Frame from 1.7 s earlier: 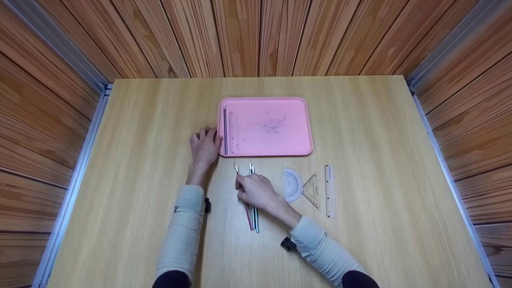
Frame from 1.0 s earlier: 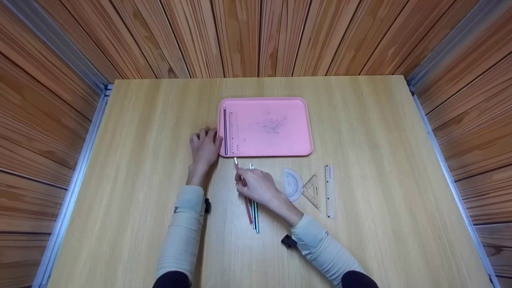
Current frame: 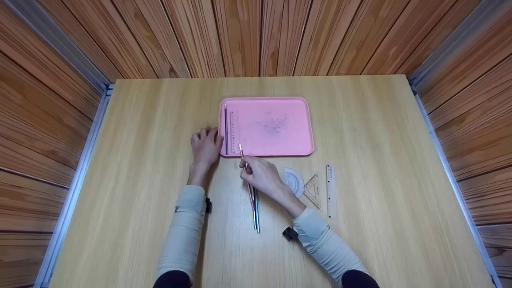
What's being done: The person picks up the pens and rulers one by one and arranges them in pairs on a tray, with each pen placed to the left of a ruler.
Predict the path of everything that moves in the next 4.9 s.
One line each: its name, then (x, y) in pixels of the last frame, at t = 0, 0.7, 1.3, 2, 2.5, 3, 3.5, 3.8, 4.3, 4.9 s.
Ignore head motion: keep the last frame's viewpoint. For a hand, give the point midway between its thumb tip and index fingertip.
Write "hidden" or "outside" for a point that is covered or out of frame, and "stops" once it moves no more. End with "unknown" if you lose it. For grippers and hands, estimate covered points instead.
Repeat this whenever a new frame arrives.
red pencil: (247, 178) (250, 169) (250, 160) (254, 154) (254, 148) (253, 143) (252, 138) (250, 136) (247, 133) (248, 129)
right hand: (247, 170) (249, 165) (250, 157) (252, 147) (252, 143) (252, 141) (250, 136) stops

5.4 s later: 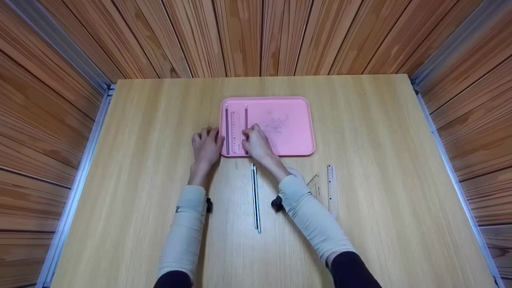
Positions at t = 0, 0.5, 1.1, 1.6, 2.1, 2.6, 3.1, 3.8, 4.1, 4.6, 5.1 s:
clear plastic protractor: (295, 174) (295, 174) (295, 174) (295, 174) (295, 174) (295, 174) (295, 174) (295, 174) (295, 174) (295, 174) (287, 184)
right hand: (247, 136) (246, 136) (248, 140) (250, 147) (257, 154) (264, 157) (274, 164) (286, 176) (287, 180) stops

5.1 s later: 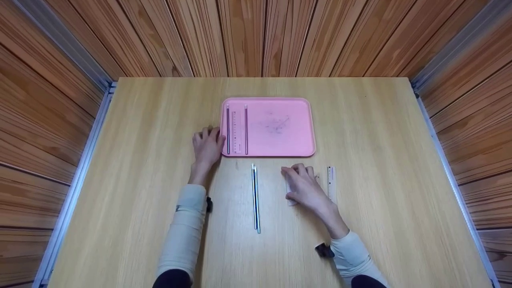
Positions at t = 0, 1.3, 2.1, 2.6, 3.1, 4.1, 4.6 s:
clear plastic protractor: (291, 186) (295, 188) (292, 184) (288, 181) (287, 175) (281, 162) (277, 156)
right hand: (288, 183) (293, 179) (293, 174) (290, 171) (289, 166) (282, 152) (280, 145)

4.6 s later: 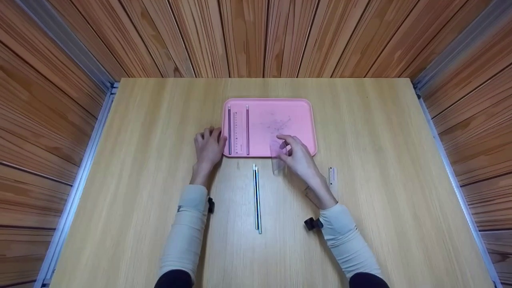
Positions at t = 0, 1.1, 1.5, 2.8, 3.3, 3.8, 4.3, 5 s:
clear plastic protractor: (278, 157) (273, 142) (269, 138) (262, 132) stops
right hand: (282, 146) (274, 133) (270, 130) (266, 127) (266, 128) (265, 128) (261, 136) (254, 153)

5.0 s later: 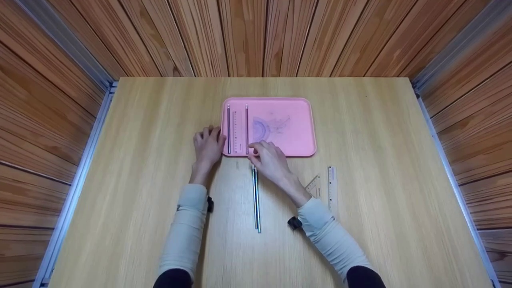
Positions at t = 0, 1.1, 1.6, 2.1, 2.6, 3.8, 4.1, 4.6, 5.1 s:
dark blue pencil: (254, 196) (254, 196) (255, 196) (253, 196) (252, 197) (252, 197) (251, 195) (253, 191) (254, 185)
right hand: (253, 152) (250, 173) (251, 177) (252, 182) (251, 184) (251, 184) (251, 183) (252, 180) (255, 174)

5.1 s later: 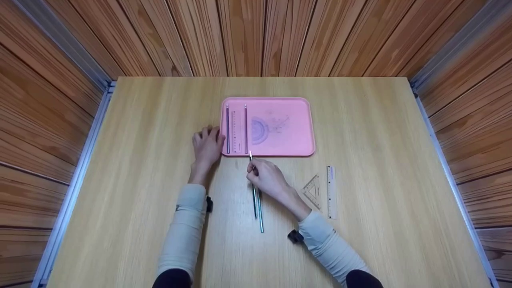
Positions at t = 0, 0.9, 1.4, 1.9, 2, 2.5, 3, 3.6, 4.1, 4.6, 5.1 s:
dark blue pencil: (253, 185) (258, 169) (265, 156) (271, 146) (271, 145) (275, 135) (275, 130) (274, 131) (273, 130) stops
right hand: (254, 173) (259, 164) (266, 153) (272, 142) (273, 141) (276, 135) (276, 131) (275, 132) (273, 131) stops

